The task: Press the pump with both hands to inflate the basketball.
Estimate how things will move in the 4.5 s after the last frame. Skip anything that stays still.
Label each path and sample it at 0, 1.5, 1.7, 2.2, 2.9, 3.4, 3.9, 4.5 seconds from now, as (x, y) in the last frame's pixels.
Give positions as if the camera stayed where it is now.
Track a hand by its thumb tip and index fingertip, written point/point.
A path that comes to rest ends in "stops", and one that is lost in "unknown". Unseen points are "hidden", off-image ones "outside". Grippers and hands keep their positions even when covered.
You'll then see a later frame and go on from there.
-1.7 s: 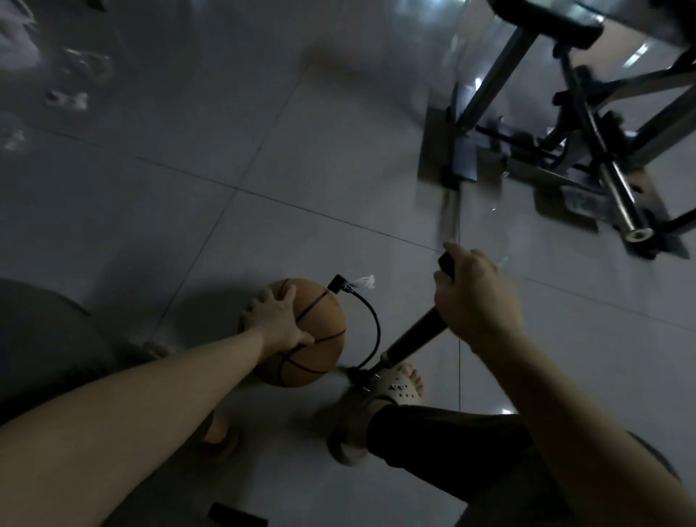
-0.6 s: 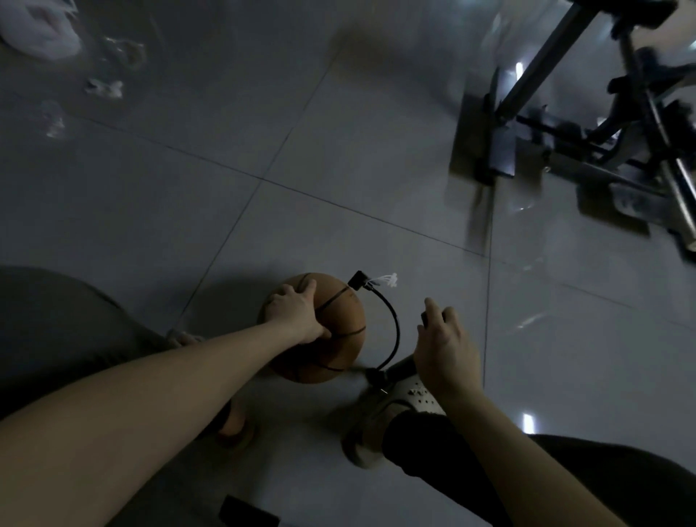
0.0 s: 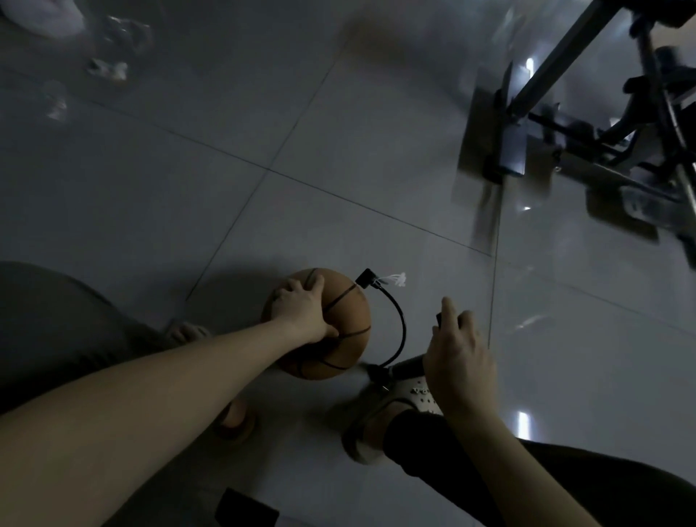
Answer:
black hand air pump with hose: (411, 367) (404, 368) (397, 368) (447, 358) (404, 363) (453, 354) (412, 360) (415, 359)
left hand: (338, 333)/(317, 272) (344, 331)/(325, 272) (341, 333)/(324, 275) (339, 333)/(321, 272) (355, 334)/(339, 276) (350, 334)/(332, 274) (353, 332)/(336, 275) (342, 334)/(324, 276)
right hand: (435, 334)/(449, 302) (429, 337)/(431, 327) (418, 339)/(421, 326) (469, 299)/(481, 282) (426, 337)/(425, 329) (479, 300)/(492, 286) (435, 334)/(438, 324) (434, 319)/(441, 310)

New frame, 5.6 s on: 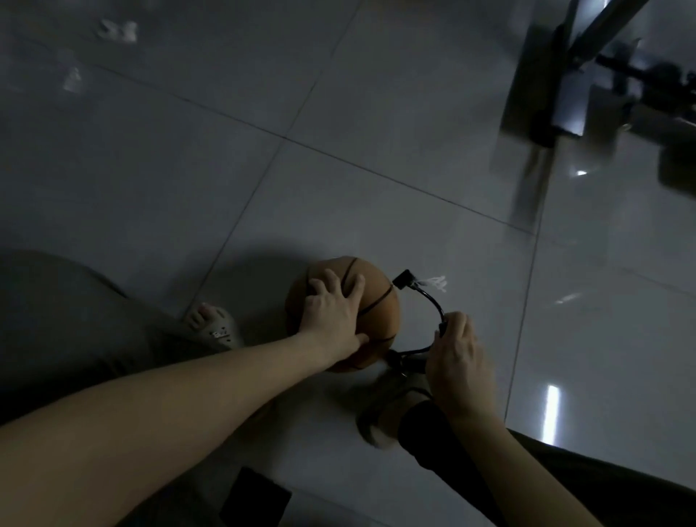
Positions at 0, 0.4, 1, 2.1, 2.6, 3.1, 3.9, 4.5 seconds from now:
black hand air pump with hose: (416, 363) (431, 371) (438, 371) (458, 383) (421, 364) (417, 374) (430, 368) (426, 375)
orange basketball: (343, 314) (334, 315) (341, 315) (330, 319) (342, 314) (338, 320) stops
left hand: (368, 333)/(357, 270) (364, 328)/(352, 266) (369, 329)/(358, 266) (348, 328)/(327, 274) (366, 330)/(355, 270) (368, 332)/(356, 272) (368, 328)/(353, 267) (365, 326)/(349, 266)
right hand: (440, 333)/(443, 331) (452, 325)/(463, 318) (470, 328)/(475, 322) (494, 325)/(511, 316) (446, 332)/(450, 325) (435, 334)/(441, 327) (454, 339)/(464, 317) (443, 336)/(453, 320)

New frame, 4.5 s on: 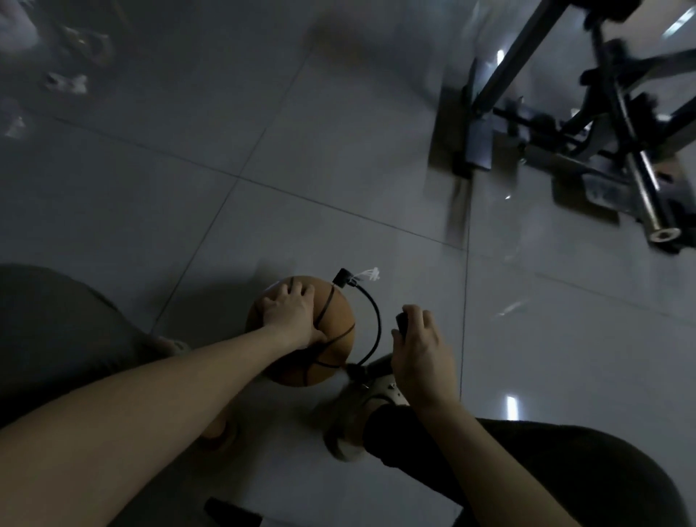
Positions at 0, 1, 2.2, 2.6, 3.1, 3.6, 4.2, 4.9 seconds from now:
black hand air pump with hose: (383, 367) (374, 369) (380, 365) (374, 373) (404, 366) (381, 365) (394, 363) (385, 366)
right hand: (394, 332)/(401, 316) (394, 341)/(397, 328) (399, 333)/(404, 319) (388, 336)/(393, 326) (429, 312)/(441, 300) (400, 333)/(404, 324) (411, 317)/(421, 306) (408, 327)/(411, 321)

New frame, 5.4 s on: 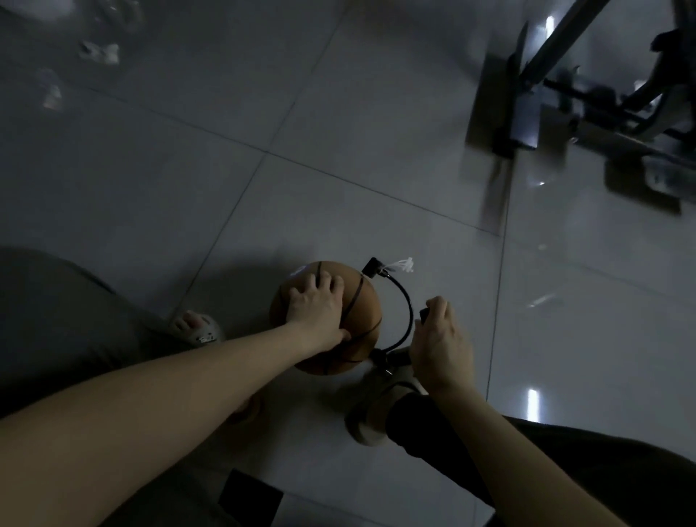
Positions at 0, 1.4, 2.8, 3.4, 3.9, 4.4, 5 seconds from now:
black hand air pump with hose: (400, 358) (403, 360) (402, 359) (432, 364) (409, 355) (407, 363) (418, 357)
left hand: (348, 332)/(336, 273) (351, 334)/(340, 275) (352, 335)/(343, 275) (357, 333)/(347, 273) stops
right hand: (417, 321)/(426, 314) (421, 317)/(427, 314) (420, 316)/(425, 314) (462, 300)/(470, 301) (431, 312)/(436, 314) (420, 322)/(428, 318) (440, 310)/(447, 307)

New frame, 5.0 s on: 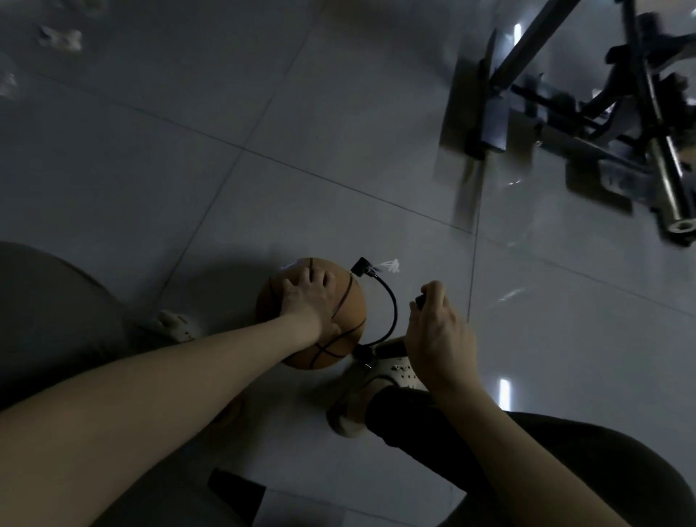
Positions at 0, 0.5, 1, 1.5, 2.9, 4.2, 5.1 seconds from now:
black hand air pump with hose: (394, 348) (373, 347) (422, 346) (401, 344) (415, 352) (427, 355) (378, 350)
left hand: (339, 326)/(328, 272) (340, 323)/(329, 268) (338, 328)/(326, 273) (337, 319)/(309, 269) (307, 335)/(307, 268) (324, 329)/(313, 279) (322, 322)/(318, 276)
right hand: (414, 304)/(420, 301) (388, 318)/(394, 316) (445, 289)/(460, 285) (422, 294)/(432, 293) (431, 288)/(443, 285) (441, 279)/(456, 274) (390, 307)/(395, 304)

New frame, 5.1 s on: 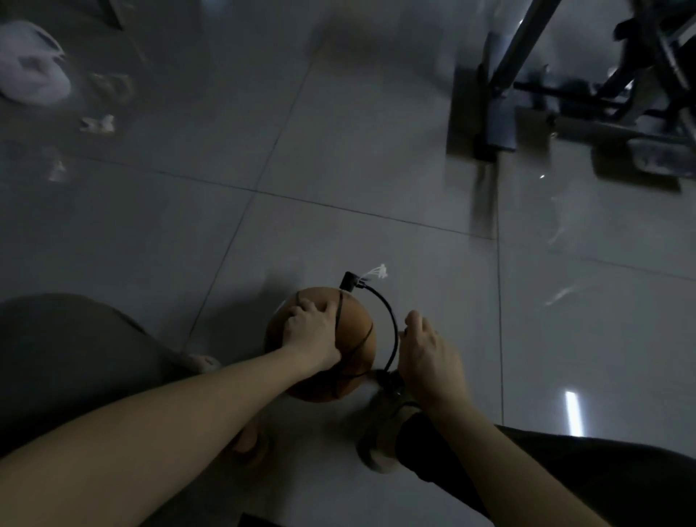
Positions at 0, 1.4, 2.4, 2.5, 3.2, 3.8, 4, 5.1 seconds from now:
black hand air pump with hose: (393, 379) (400, 369) (404, 382) (408, 373) (399, 379) (394, 383) (387, 370) (410, 389)
left hand: (336, 352)/(328, 304) (343, 353)/(335, 297) (342, 349)/(335, 300) (344, 347)/(335, 297) (342, 352)/(331, 298) (348, 354)/(341, 299) (349, 349)/(341, 295) (343, 355)/(335, 302)
right hand: (401, 331)/(406, 328) (414, 323)/(415, 320) (424, 357)/(422, 337) (422, 347)/(422, 329) (404, 340)/(403, 315) (408, 379)/(403, 351) (395, 386)/(393, 361) (417, 378)/(411, 354)

